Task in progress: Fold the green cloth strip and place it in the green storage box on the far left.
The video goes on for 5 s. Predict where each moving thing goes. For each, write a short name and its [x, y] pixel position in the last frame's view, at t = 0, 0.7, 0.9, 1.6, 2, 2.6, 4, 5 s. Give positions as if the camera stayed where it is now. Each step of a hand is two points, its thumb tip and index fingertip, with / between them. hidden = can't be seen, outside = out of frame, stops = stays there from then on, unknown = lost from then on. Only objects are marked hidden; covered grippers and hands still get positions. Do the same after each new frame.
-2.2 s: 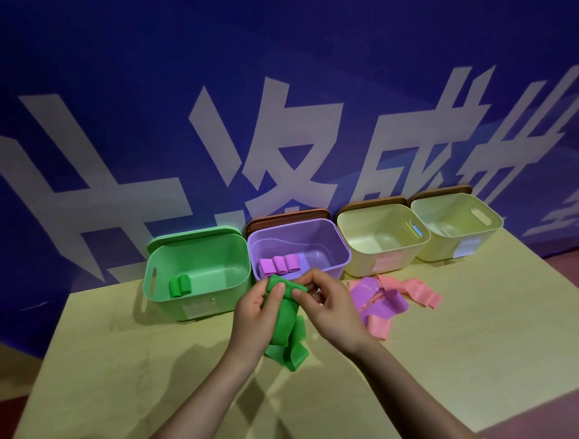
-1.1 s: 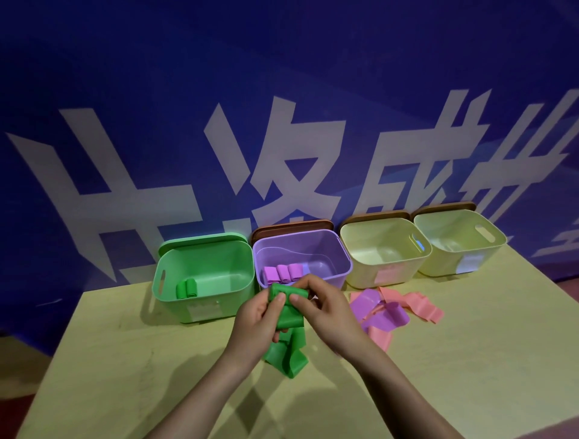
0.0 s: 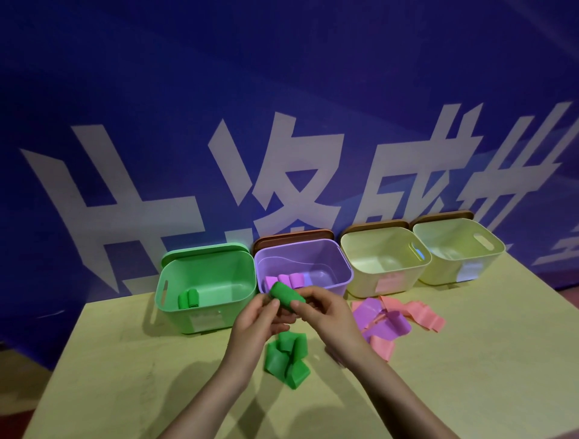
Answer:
green cloth strip: [287, 295] [284, 305] [279, 308] [235, 276] [207, 271] [202, 280] [197, 297] [199, 297]
left hand: [275, 302]/[288, 299] [278, 303]/[285, 290] [274, 308]/[280, 291] [228, 271]/[231, 260] [198, 271]/[201, 267] [184, 275]/[191, 270] [156, 285]/[164, 280] [156, 285]/[164, 292]
right hand: [289, 303]/[287, 299] [288, 308]/[284, 301] [283, 311]/[278, 305] [237, 274]/[237, 271] [208, 269]/[209, 268] [204, 280]/[207, 277] [196, 297]/[201, 299] [215, 274]/[215, 278]

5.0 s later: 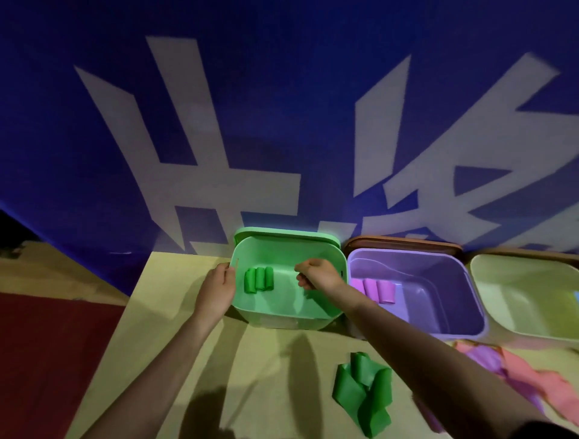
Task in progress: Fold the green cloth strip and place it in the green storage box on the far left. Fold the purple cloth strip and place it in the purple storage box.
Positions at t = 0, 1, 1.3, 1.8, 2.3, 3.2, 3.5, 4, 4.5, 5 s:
purple cloth strip: [493, 367] [493, 367] [493, 367] [484, 381] [566, 421] outside outside outside outside outside
left hand: [229, 266]/[236, 273] [413, 426]/[417, 424] [430, 397]/[421, 378] [444, 381]/[455, 387] [536, 383]/[552, 392] outside outside outside outside outside
right hand: [297, 267]/[297, 273] outside [494, 412]/[487, 415] [464, 382]/[472, 397] [573, 394]/[567, 404] outside/[575, 430] outside outside outside outside

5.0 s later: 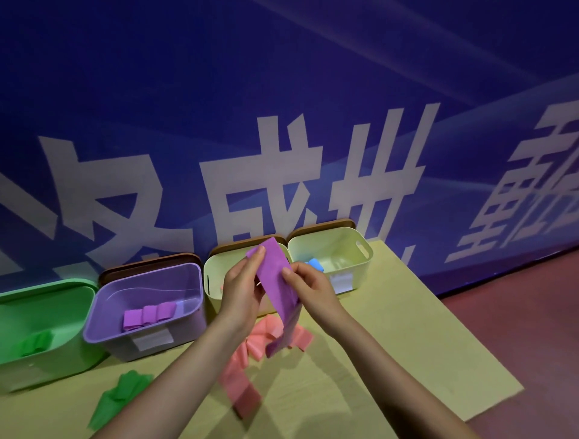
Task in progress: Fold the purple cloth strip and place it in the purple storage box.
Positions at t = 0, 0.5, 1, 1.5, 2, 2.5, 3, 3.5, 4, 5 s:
purple cloth strip: [280, 290] [268, 305] [250, 288] [260, 277] [283, 265] [259, 289] [284, 300] [255, 288] [239, 296] [263, 305]
left hand: [265, 249]/[274, 250] [240, 242]/[252, 247] [191, 238]/[199, 239] [221, 284]/[218, 276] [272, 272]/[288, 279] [229, 277]/[225, 286] [268, 272]/[280, 279] [225, 234]/[235, 239] [223, 239]/[240, 240] [260, 267]/[276, 272]
right hand: [281, 269]/[280, 283] [250, 275]/[248, 284] [271, 302]/[274, 312] [277, 267]/[275, 276] [289, 254]/[280, 266] [306, 288]/[316, 291] [278, 275]/[273, 277] [256, 329]/[255, 328] [269, 354]/[264, 340] [279, 265]/[265, 257]

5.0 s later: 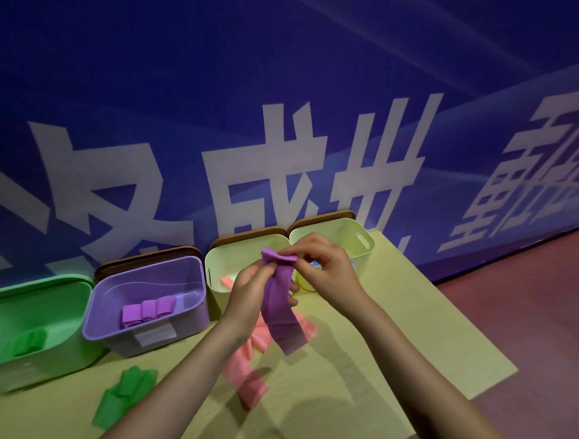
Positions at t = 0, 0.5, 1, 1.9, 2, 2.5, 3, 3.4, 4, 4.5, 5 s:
purple cloth strip: [279, 299] [284, 319] [276, 320] [308, 314] [305, 310] [283, 303] [293, 297] [288, 318] [298, 338] [289, 328] [306, 317]
left hand: [273, 260]/[290, 265] [268, 267]/[303, 280] [272, 274]/[288, 281] [297, 265]/[309, 277] [296, 265]/[308, 278] [277, 259]/[289, 265] [284, 259]/[304, 274] [276, 276]/[293, 285] [296, 294]/[309, 302] [283, 291]/[295, 302] [303, 284]/[306, 298]
right hand: [293, 258]/[279, 249] [306, 278]/[289, 272] [296, 277]/[284, 278] [310, 275]/[309, 276] [307, 274]/[309, 279] [287, 255]/[287, 254] [299, 268]/[292, 265] [297, 279]/[291, 278] [306, 299]/[306, 301] [290, 298]/[289, 299] [310, 287]/[322, 296]

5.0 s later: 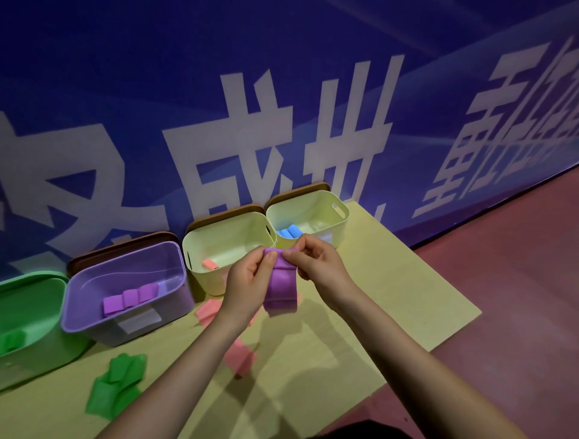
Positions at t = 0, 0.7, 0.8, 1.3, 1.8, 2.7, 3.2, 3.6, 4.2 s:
purple cloth strip: [281, 281] [280, 273] [282, 274] [268, 281] [282, 282] [253, 298] [283, 295] [269, 269] [267, 269]
left hand: [276, 250]/[280, 264] [276, 246]/[287, 249] [277, 246]/[289, 252] [258, 250]/[282, 252] [274, 259]/[283, 264] [241, 268]/[262, 265] [275, 275]/[289, 272] [259, 257]/[270, 252] [262, 252]/[266, 247]
right hand: [283, 253]/[295, 259] [285, 245]/[289, 244] [287, 246]/[290, 244] [277, 255]/[269, 251] [282, 264]/[289, 268] [260, 267]/[249, 254] [295, 269]/[274, 265] [273, 261]/[275, 266] [273, 255]/[278, 261]

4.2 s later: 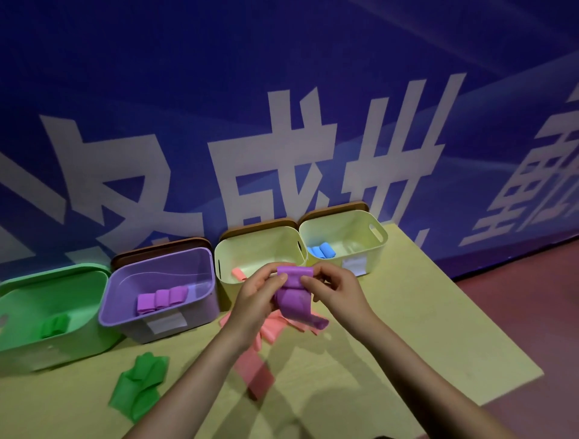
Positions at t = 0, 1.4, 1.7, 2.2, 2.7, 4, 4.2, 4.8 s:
purple cloth strip: [295, 294] [298, 309] [298, 307] [301, 303] [307, 292] [296, 326] [299, 324] [294, 295]
left hand: [291, 275]/[296, 270] [301, 281]/[310, 285] [292, 278]/[306, 278] [295, 277]/[310, 278] [303, 272]/[316, 270] [300, 304]/[311, 311] [292, 289]/[316, 305] [291, 287]/[297, 278]
right hand: [303, 280]/[307, 288] [309, 274]/[303, 267] [305, 273]/[300, 261] [311, 272]/[296, 274] [316, 271]/[305, 271] [307, 307]/[299, 298] [310, 304]/[299, 291] [299, 285]/[301, 286]

